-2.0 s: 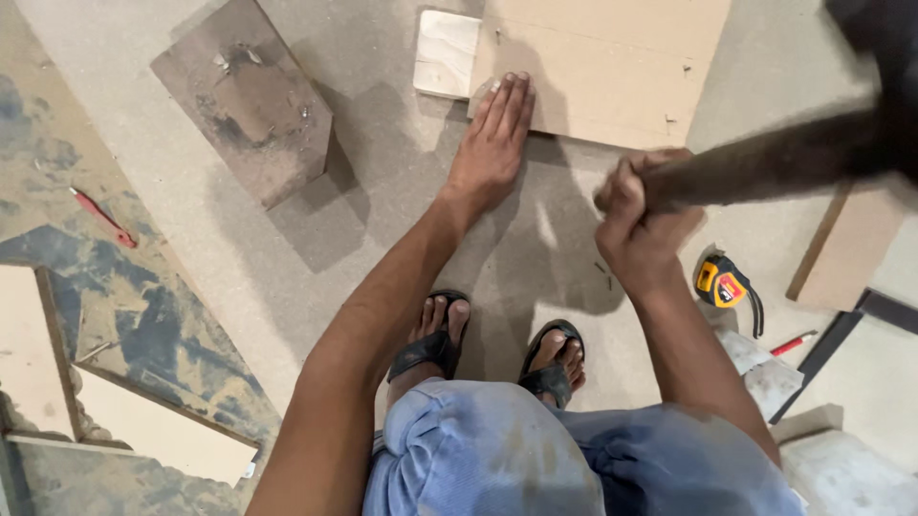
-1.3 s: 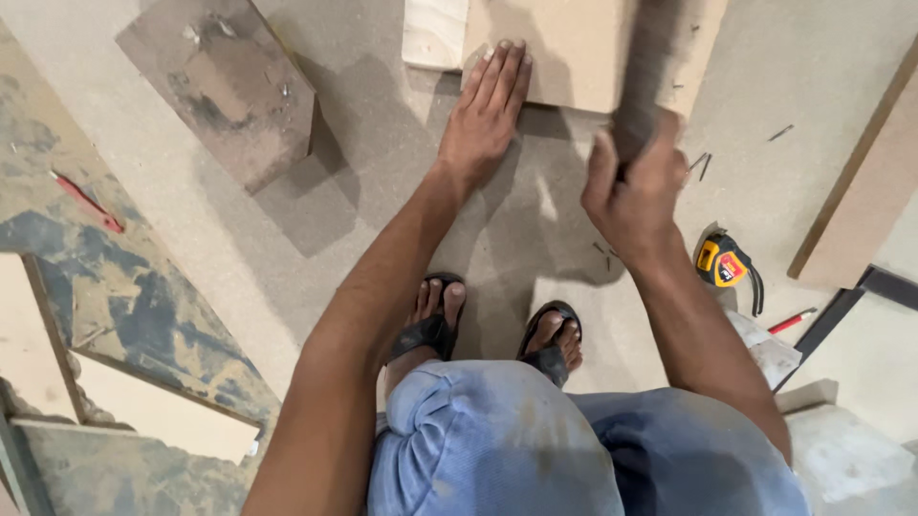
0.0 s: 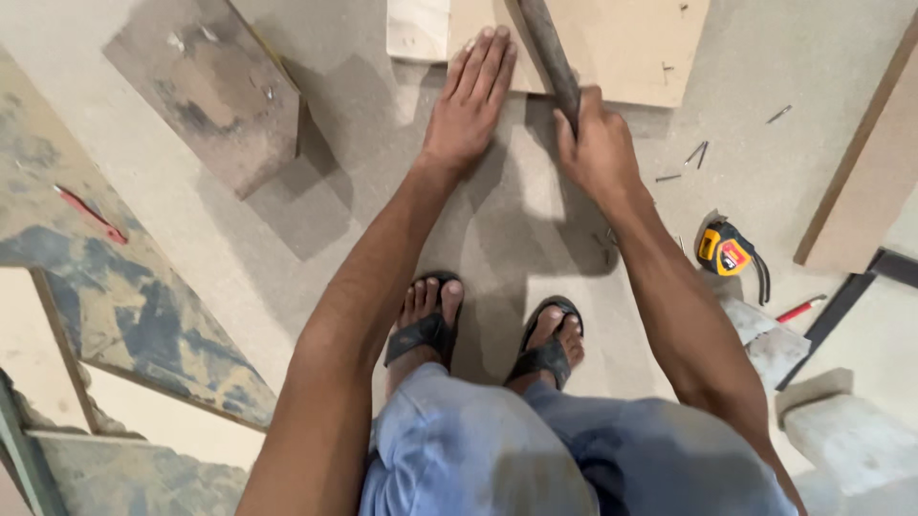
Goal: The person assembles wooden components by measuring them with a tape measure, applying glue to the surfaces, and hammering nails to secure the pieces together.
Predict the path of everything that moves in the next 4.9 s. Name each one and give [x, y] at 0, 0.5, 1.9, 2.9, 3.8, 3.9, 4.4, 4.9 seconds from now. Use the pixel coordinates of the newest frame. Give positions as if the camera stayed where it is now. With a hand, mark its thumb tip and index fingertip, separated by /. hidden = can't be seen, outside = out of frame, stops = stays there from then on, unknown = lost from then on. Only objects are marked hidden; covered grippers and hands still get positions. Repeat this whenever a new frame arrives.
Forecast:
ball-peen hammer: [548, 50] [737, 164] [691, 94] [783, 167] outside [750, 166] [680, 136] [667, 133]
left hand: [489, 98]/[507, 46] [478, 111]/[486, 54] [563, 109]/[595, 61] [590, 110]/[604, 45] [588, 113]/[608, 37] [584, 112]/[609, 40] [575, 112]/[613, 40] [567, 99]/[605, 35]
right hand: [562, 115]/[582, 107] [688, 228]/[703, 232] [664, 194]/[689, 183] [710, 241]/[730, 237] [726, 246]/[744, 245] [683, 222]/[696, 217] [660, 199]/[677, 198] [644, 194]/[667, 191]

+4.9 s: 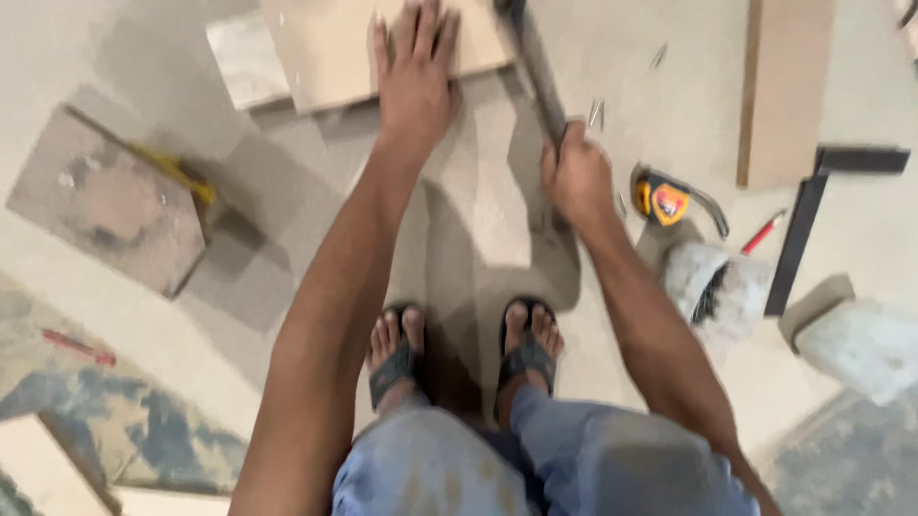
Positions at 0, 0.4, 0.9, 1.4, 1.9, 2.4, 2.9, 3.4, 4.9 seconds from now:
ball-peen hammer: [539, 79] [648, 52] [500, 139] [622, 125] [645, 175] [659, 186] [638, 163] [579, 158] [569, 165]
steel nail: [575, 145] [575, 145] [575, 145] [575, 145] [575, 145] [575, 125] [514, 104] [440, 78] hidden
left hand: [442, 83]/[442, 13] [482, 55]/outside [300, 115]/[280, 80] unknown
right hand: [544, 144]/[564, 132] [631, 98]/[669, 94] [473, 194]/[480, 206] [583, 173]/[590, 180] [611, 207]/[612, 213] [620, 208]/[623, 216] [599, 205]/[602, 210] [546, 206]/[551, 212] [534, 214]/[542, 220]

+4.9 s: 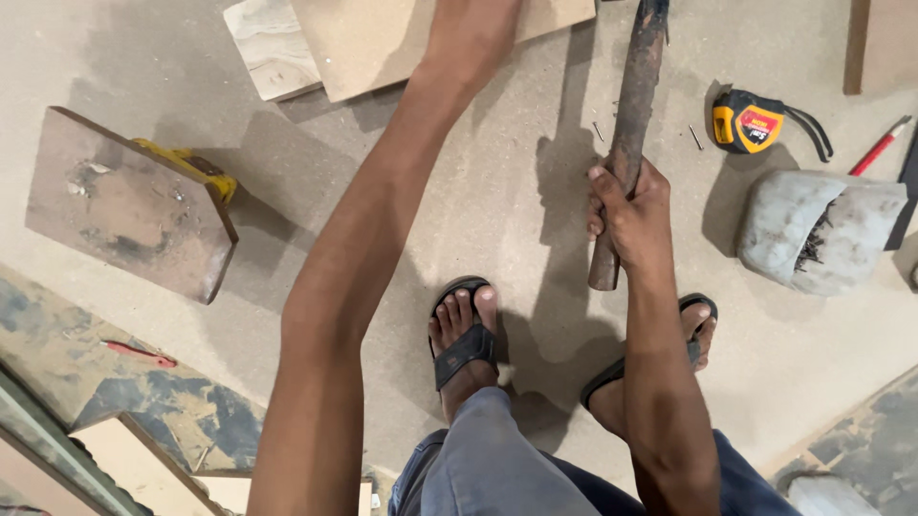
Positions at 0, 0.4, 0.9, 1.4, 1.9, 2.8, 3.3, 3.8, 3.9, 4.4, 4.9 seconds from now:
ball-peen hammer: [634, 107] [616, 103] [589, 103] [573, 75] [592, 54] [891, 119] [726, 212] [538, 91] [637, 64] [623, 108] [528, 80]
steel nail: hidden hidden [459, 11] [473, 6] outside [482, 25] stops
right hand: [590, 170]/[600, 176] [577, 168]/[586, 174] [568, 172]/[576, 183] [575, 166]/[598, 156] [570, 167]/[591, 157] [605, 192]/[617, 190] [596, 210]/[616, 196] [560, 183]/[574, 176] [574, 187]/[593, 176] [567, 181]/[575, 173] [545, 161]/[564, 150]

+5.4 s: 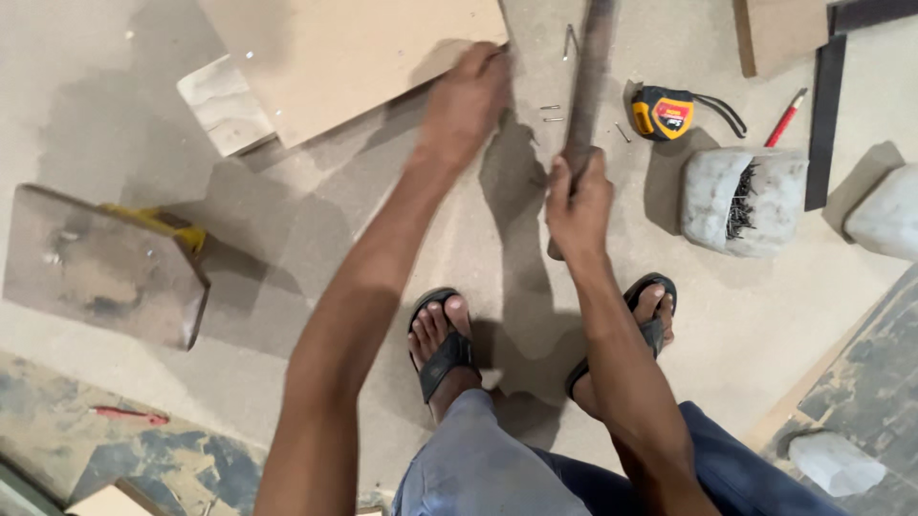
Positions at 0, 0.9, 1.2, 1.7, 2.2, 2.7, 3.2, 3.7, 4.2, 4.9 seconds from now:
ball-peen hammer: [588, 93] [551, 86] [492, 102] [452, 116] [409, 101] [504, 74] [500, 120] [432, 111] [708, 139] [442, 92]
steel nail: [574, 40] [334, 64] [321, 70] [310, 73] [304, 76] [319, 113] [319, 113] [319, 113] [319, 113] hidden
left hand: [493, 83]/[496, 62] [358, 68]/[347, 51] [341, 69]/[333, 56] [340, 69]/[334, 54] [350, 71]/[339, 59] [367, 130]/[349, 97] [360, 144]/[351, 95] [359, 153]/[352, 102] [357, 155]/[345, 109] [350, 155]/[335, 105]
right hand: [556, 159]/[564, 161] [531, 168]/[533, 176] [486, 184]/[494, 190] [471, 195]/[481, 194] [456, 179]/[472, 165] [480, 189]/[494, 170] [481, 183]/[493, 169] [487, 197]/[493, 172] [496, 203]/[502, 188] [479, 206]/[493, 184]

